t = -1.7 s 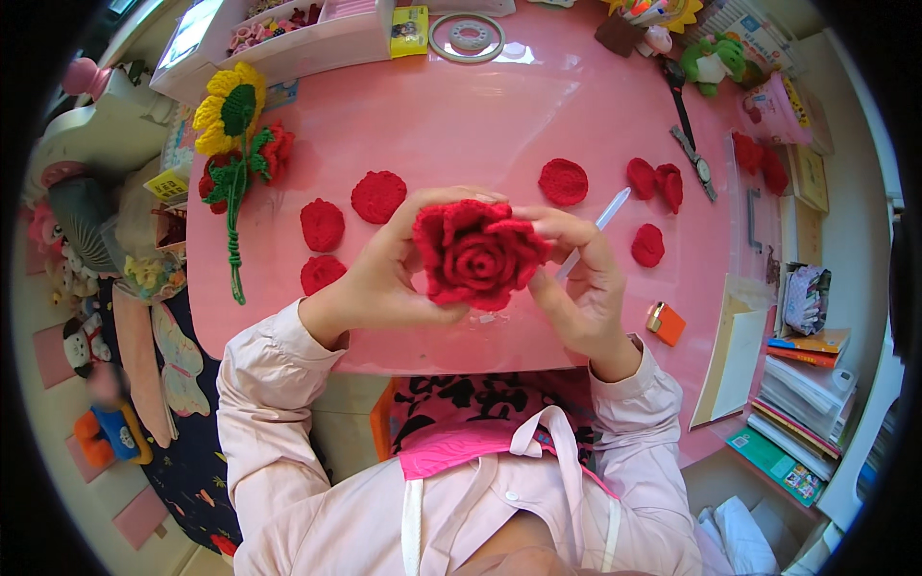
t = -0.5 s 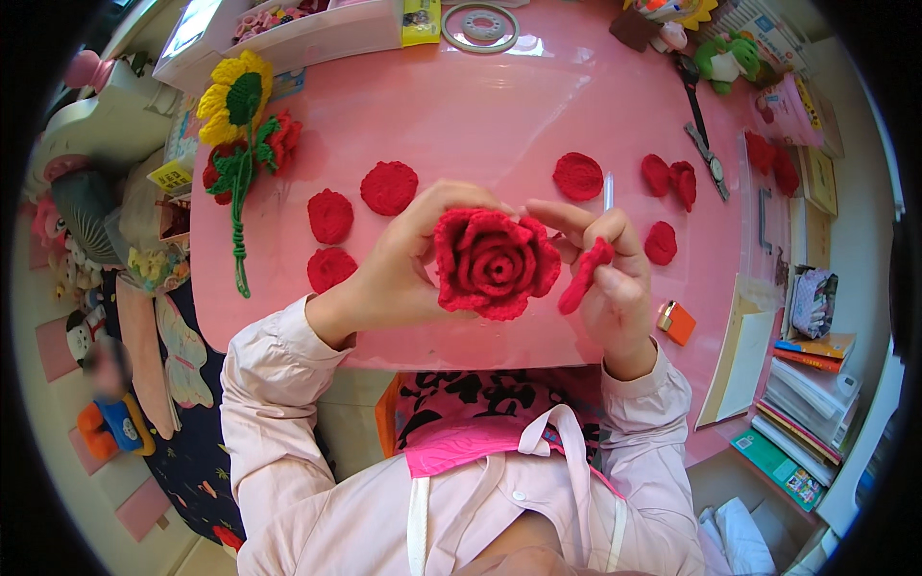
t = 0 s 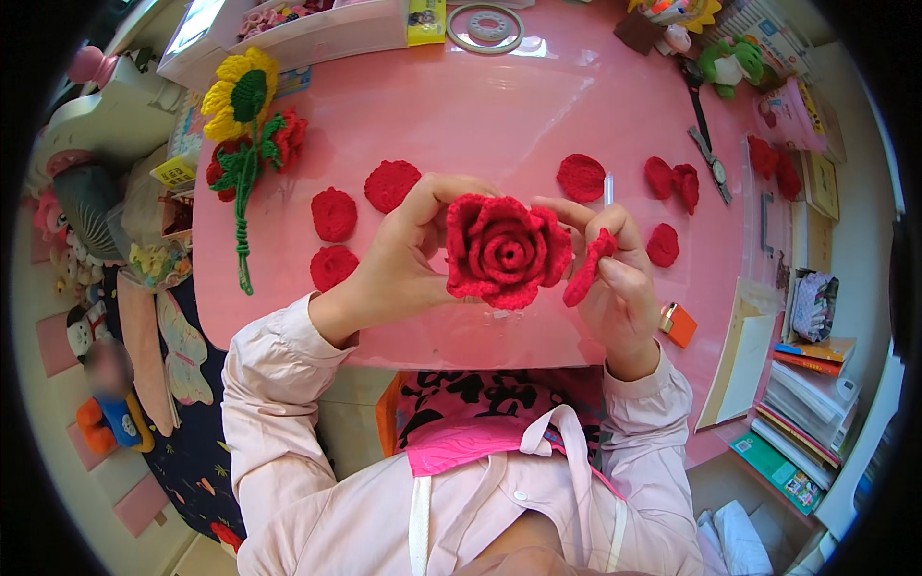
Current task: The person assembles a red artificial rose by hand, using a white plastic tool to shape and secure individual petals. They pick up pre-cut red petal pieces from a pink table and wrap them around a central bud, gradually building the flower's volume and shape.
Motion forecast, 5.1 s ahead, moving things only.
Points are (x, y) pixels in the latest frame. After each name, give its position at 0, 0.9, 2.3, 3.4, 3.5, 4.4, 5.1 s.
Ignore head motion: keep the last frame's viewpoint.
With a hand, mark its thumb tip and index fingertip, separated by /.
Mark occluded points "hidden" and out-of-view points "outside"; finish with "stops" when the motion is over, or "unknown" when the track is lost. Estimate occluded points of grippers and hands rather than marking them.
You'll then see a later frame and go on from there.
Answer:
red crocheted rose: (506, 252) (526, 226) (481, 287) (487, 272) (487, 271) (489, 294) (492, 265)
red crocheted petal: (589, 266) (604, 248) (578, 266) (541, 225) (542, 223) (531, 241) (524, 216)
white translucent stick: (608, 199) (602, 196) (614, 199) (622, 230) (622, 229) (632, 243) (611, 231)
left hand: (497, 304)/(489, 201) (469, 246)/(495, 173) (499, 320)/(493, 251) (493, 304)/(504, 219) (492, 304)/(505, 215) (491, 318)/(495, 243) (505, 302)/(499, 193)
right hand: (605, 258)/(592, 244) (619, 233)/(606, 206) (595, 264)/(586, 251) (552, 252)/(559, 227) (554, 252)/(558, 226) (551, 262)/(564, 238) (547, 254)/(560, 224)

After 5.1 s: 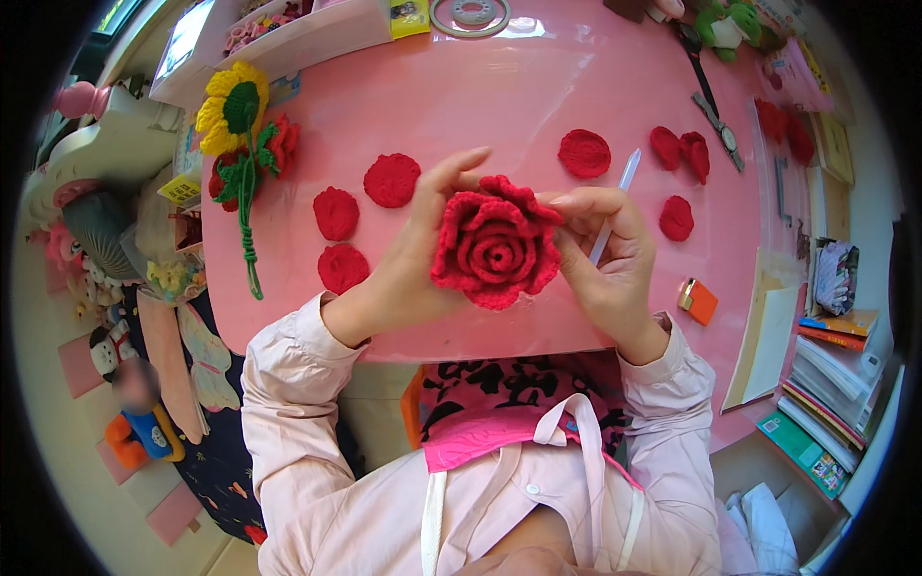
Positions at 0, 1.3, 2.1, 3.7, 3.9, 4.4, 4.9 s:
red crocheted rose: (494, 251) (489, 204) (583, 363) (602, 379) (600, 364) (604, 389) (602, 395)
red crocheted petal: (521, 197) (592, 146) (638, 211) stops
white translucent stick: (615, 206) (680, 174) (669, 350) (646, 398) (641, 380) (645, 367) (649, 353)
left hand: (512, 288)/(495, 176) (503, 260)/(493, 149) (560, 407)/(581, 351) (553, 407)/(554, 400) (550, 390)/(552, 377) (568, 429)/(543, 360) (563, 428)/(568, 379)
right hand: (550, 235)/(560, 202) (616, 170)/(637, 149) (560, 383)/(628, 327) (605, 424)/(629, 356) (620, 395)/(615, 336) (629, 415)/(603, 364) (557, 443)/(601, 357)

